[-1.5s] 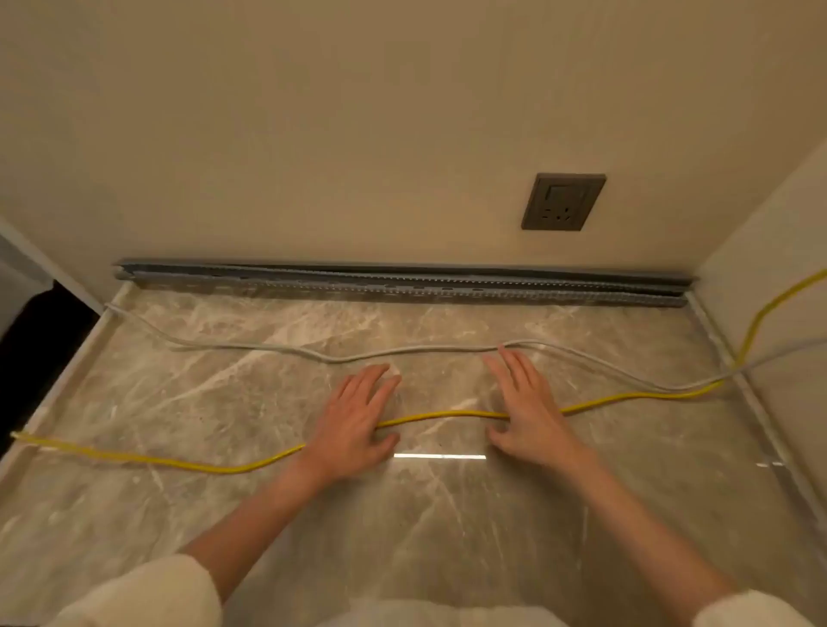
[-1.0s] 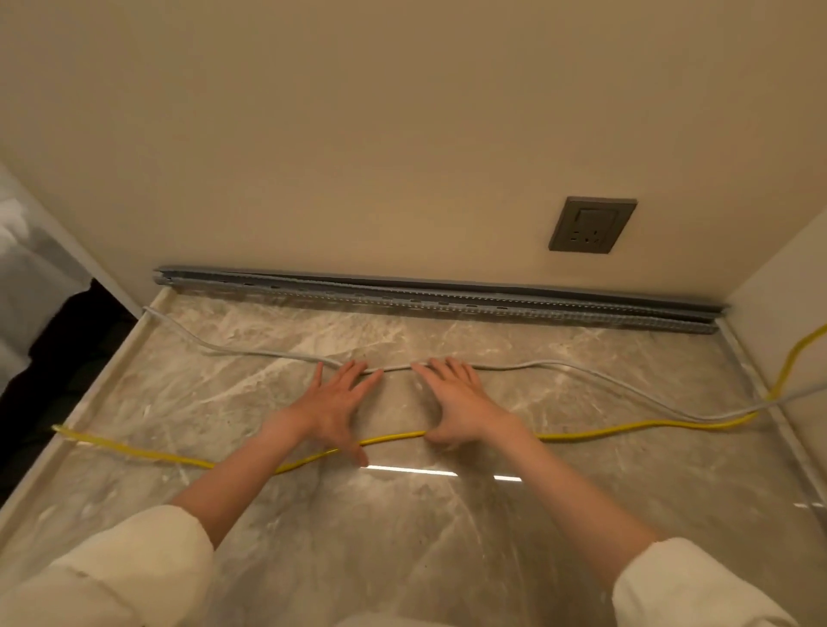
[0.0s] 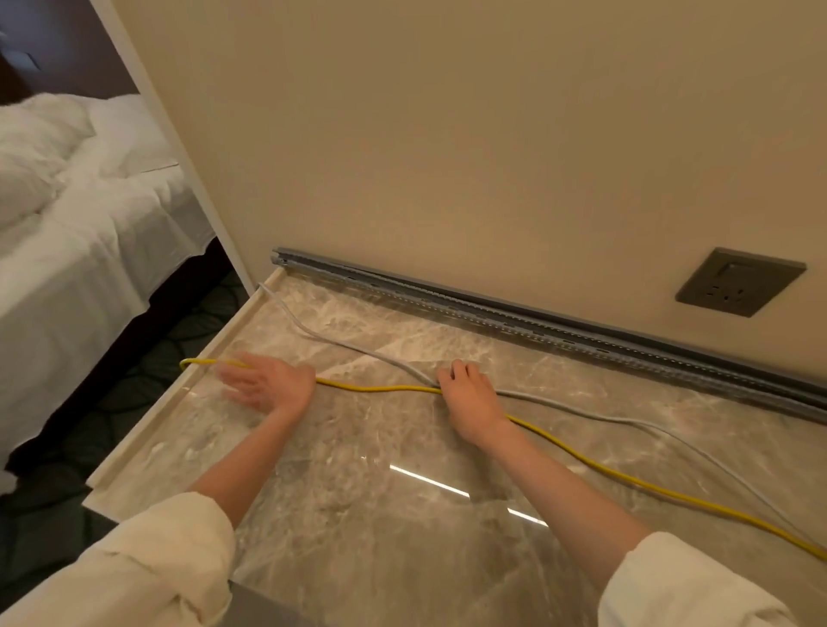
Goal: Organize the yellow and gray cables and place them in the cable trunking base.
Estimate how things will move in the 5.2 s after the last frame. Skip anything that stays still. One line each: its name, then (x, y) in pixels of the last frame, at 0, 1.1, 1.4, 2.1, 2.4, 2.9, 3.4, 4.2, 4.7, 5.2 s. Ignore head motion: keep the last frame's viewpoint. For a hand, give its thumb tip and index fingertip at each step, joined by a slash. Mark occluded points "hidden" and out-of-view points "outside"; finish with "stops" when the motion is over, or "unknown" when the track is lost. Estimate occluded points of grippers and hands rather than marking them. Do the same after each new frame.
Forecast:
yellow cable: (429, 389) (483, 403) (517, 406) (493, 362) (493, 351) (512, 357) (512, 357) (518, 360) (503, 358) (614, 337)
gray cable: (435, 384) (485, 393) (518, 399) (494, 356) (501, 349) (514, 350) (514, 351) (521, 353) (508, 352) (573, 320)
left hand: (306, 369)/(239, 356) (454, 408)/(453, 368) (458, 389)/(466, 380) (356, 303)/(310, 317) (344, 286)/(322, 289) (408, 320)/(387, 294) (576, 389)/(593, 373) (589, 382)/(583, 376) (566, 373)/(563, 368) (532, 321)/(529, 318)
right hand: (459, 393)/(441, 368) (515, 413)/(498, 385) (589, 433)/(583, 411) (603, 393)/(592, 375) (595, 395)/(589, 372) (641, 410)/(628, 382) (754, 465)/(746, 447) (751, 459)/(736, 455) (718, 426)/(724, 432) (765, 397)/(761, 382)

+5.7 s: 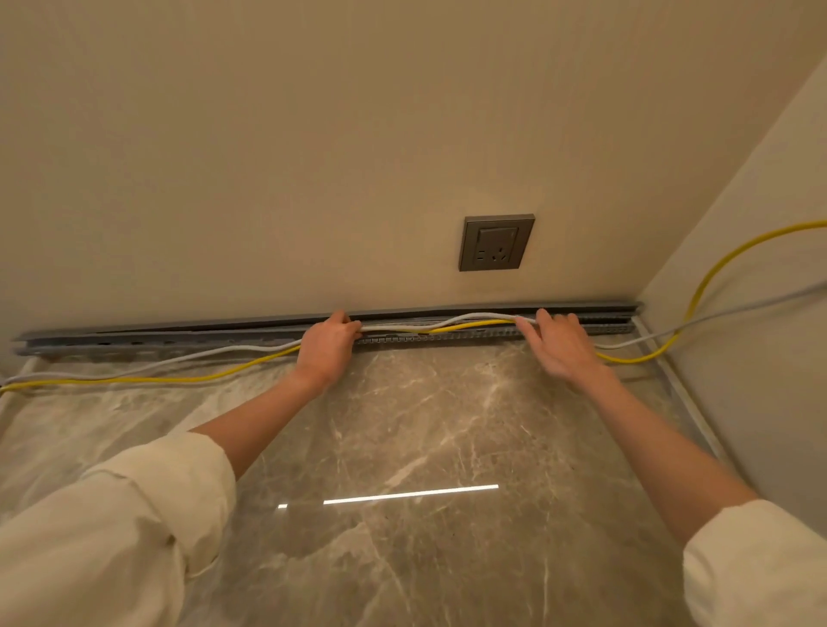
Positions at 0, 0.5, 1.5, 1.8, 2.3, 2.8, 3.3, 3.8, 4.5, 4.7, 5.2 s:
yellow cable: (394, 332) (379, 338) (384, 340) (363, 346) (358, 362) (372, 370) (390, 371) (386, 370) stops
gray cable: (381, 327) (379, 333) (394, 338) (366, 341) (361, 357) (374, 365) (390, 366) stops
slotted gray cable trunking base: (368, 337) (368, 343) (371, 346) (363, 354) (356, 367) (355, 373) (362, 375) (367, 375) (370, 378) stops
left hand: (355, 332)/(353, 333) (356, 333)/(351, 338) (388, 347)/(379, 343) (435, 353)/(443, 323) (421, 363)/(431, 346) (454, 373)/(473, 350) (494, 373)/(509, 356) (489, 368)/(508, 354) stops
right hand: (524, 319)/(540, 332) (514, 315)/(538, 340) (503, 324)/(528, 316) (506, 325)/(533, 323) (517, 345)/(546, 342) (534, 359)/(552, 361) (605, 377)/(611, 385) (617, 364)/(615, 362) (611, 354)/(619, 358) (620, 349)/(618, 361) (627, 351)/(618, 365)

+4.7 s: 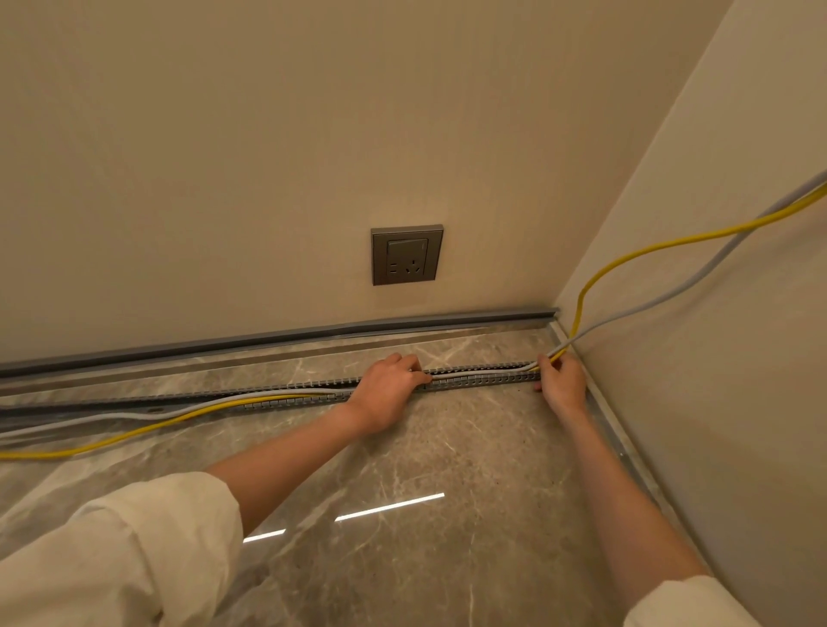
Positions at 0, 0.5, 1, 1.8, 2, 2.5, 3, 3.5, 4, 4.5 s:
yellow cable: (297, 396) (296, 395) (295, 395) (298, 400) (295, 398) (300, 395) (310, 388) (316, 390) (248, 399) (199, 412)
gray cable: (308, 390) (309, 390) (305, 390) (302, 395) (300, 393) (308, 389) (311, 382) (319, 384) (247, 393) (198, 404)
slotted gray cable trunking base: (297, 399) (299, 399) (299, 399) (294, 403) (291, 402) (297, 398) (303, 392) (288, 392) (239, 399) (205, 400)
left hand: (414, 385)/(432, 368) (413, 383)/(433, 368) (415, 387)/(437, 366) (408, 387)/(417, 378) (406, 384)/(413, 378) (426, 380)/(434, 373) (437, 384)/(438, 367) (324, 402)/(317, 366) (184, 417)/(180, 381) (125, 444)/(133, 400)
right hand: (541, 354)/(539, 365) (547, 355)/(540, 370) (553, 361)/(546, 366) (550, 357)/(559, 362) (554, 362)/(569, 365) (561, 368)/(559, 358) (514, 391)/(511, 358) (498, 387)/(506, 353) (335, 399)/(311, 350) (238, 401)/(243, 387)

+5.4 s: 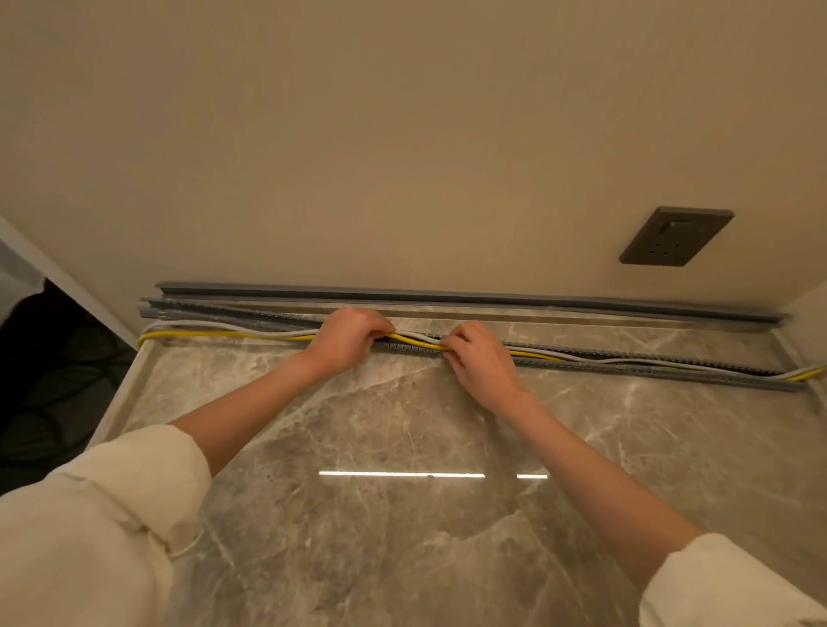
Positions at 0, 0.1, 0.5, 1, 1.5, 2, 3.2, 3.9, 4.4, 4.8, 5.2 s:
yellow cable: (420, 343) (413, 344) (412, 340) (410, 339) (395, 340) (385, 338) (365, 333) (367, 334) (367, 332) (374, 327) (393, 335)
gray cable: (420, 337) (413, 337) (411, 334) (413, 334) (401, 337) (391, 335) (368, 330) (370, 330) (369, 328) (373, 321) (394, 330)
slotted gray cable trunking base: (433, 348) (429, 349) (426, 346) (429, 344) (424, 345) (406, 343) (394, 338) (393, 337) (393, 336) (383, 340) (383, 340)
left hand: (380, 330)/(392, 327) (382, 334)/(393, 329) (380, 331)/(391, 328) (385, 337)/(384, 332) (315, 338)/(313, 320) (291, 339)/(296, 320) (139, 328)/(152, 318) (141, 289)/(148, 292) (165, 299)/(166, 295) (206, 302)/(214, 297) (204, 305)/(200, 300)
right hand: (448, 351)/(445, 340) (434, 347)/(433, 338) (435, 335)/(431, 334) (432, 336)/(430, 338) (426, 347)/(425, 337) (336, 339)/(329, 316) (334, 341)/(336, 334) (335, 342)/(338, 333) (334, 340)/(336, 328) (335, 323)/(337, 323) (334, 327)/(331, 322)

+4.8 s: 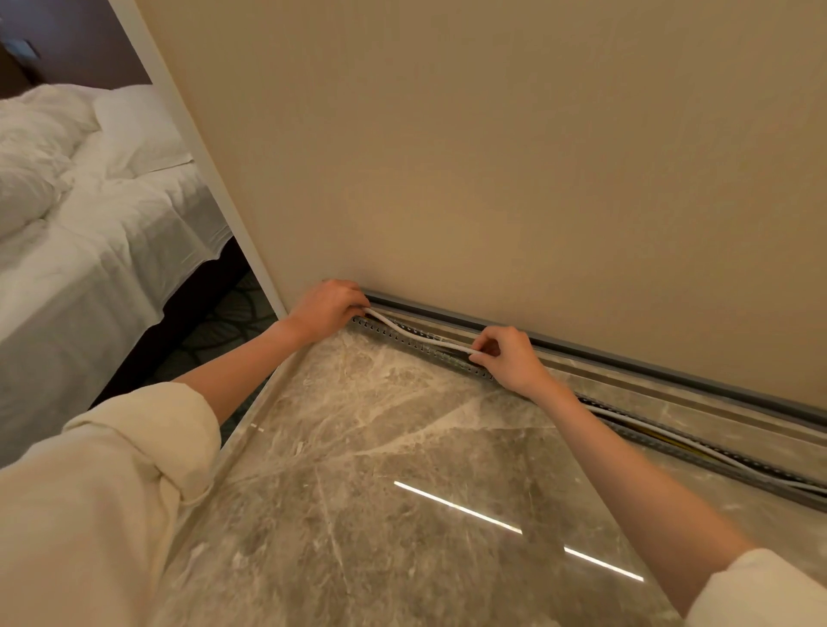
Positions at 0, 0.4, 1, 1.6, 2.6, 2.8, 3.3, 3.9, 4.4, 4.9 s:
yellow cable: (510, 370) (529, 383) (504, 373) (523, 384) (511, 379) (502, 375) (489, 374) (486, 372) stops
gray cable: (510, 363) (532, 378) (504, 371) (527, 379) (509, 373) (500, 369) (487, 366) (482, 364) (480, 368) (481, 372)
left hand: (362, 309)/(368, 305) (360, 311)/(357, 305) (367, 312)/(359, 315) (410, 364)/(412, 339) (354, 338)/(364, 310) (339, 342)/(351, 306) (342, 347)/(353, 312) (314, 326)/(318, 294) (317, 314)/(313, 301) (314, 309)/(310, 303)
right hand: (471, 356)/(474, 356) (470, 359)/(469, 354) (495, 387)/(498, 367) (544, 415)/(543, 384) (445, 359)/(429, 318) (424, 351)/(404, 317) (423, 354)/(391, 320) (421, 355)/(391, 322) (418, 358)/(387, 326) (417, 360)/(386, 325)

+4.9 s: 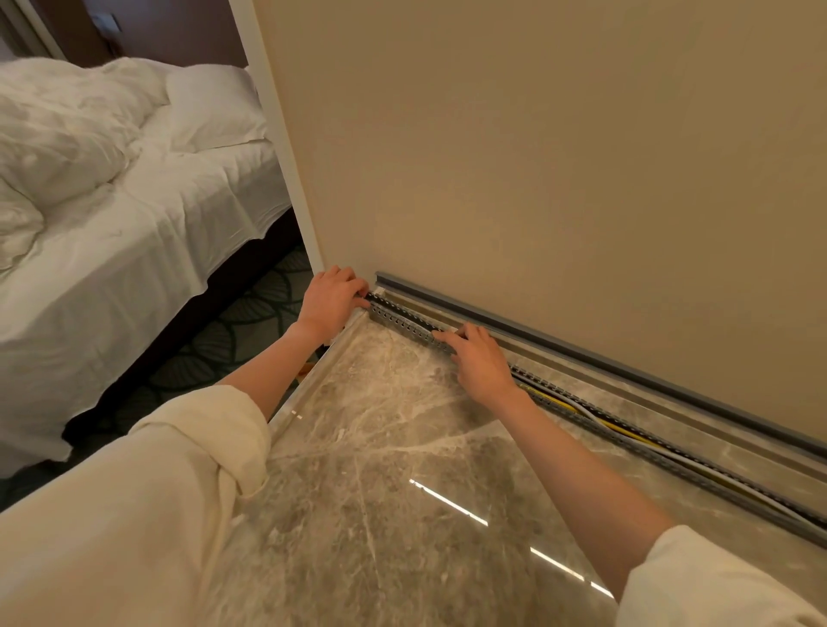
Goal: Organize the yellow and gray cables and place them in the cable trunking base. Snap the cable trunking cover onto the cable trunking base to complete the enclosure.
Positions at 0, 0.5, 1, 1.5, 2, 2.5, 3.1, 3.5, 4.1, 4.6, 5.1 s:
yellow cable: (530, 390) (556, 397) (653, 449) stops
gray cable: (530, 384) (558, 394) (682, 465) stops
slotted gray cable trunking base: (532, 394) (532, 394) (532, 394) (532, 394) (532, 394) (653, 453) (704, 482) (704, 482) (698, 491) (724, 499) (746, 504)
smooth gray cable trunking cover: (543, 341) (543, 341) (543, 341) (694, 402) (674, 393) (665, 401) (674, 416) (649, 422) (660, 452) (675, 461) (686, 465)
left hand: (367, 300)/(363, 293) (393, 348)/(393, 319) (552, 383)/(562, 356) (773, 450)/(790, 420) (756, 460)/(781, 446) (752, 453)/(788, 448) (745, 459)/(774, 460) (723, 466)/(745, 465) outside outside outside
right hand: (463, 364)/(437, 325) (503, 364)/(502, 319) (721, 471)/(742, 428) outside outside outside outside outside outside outside outside

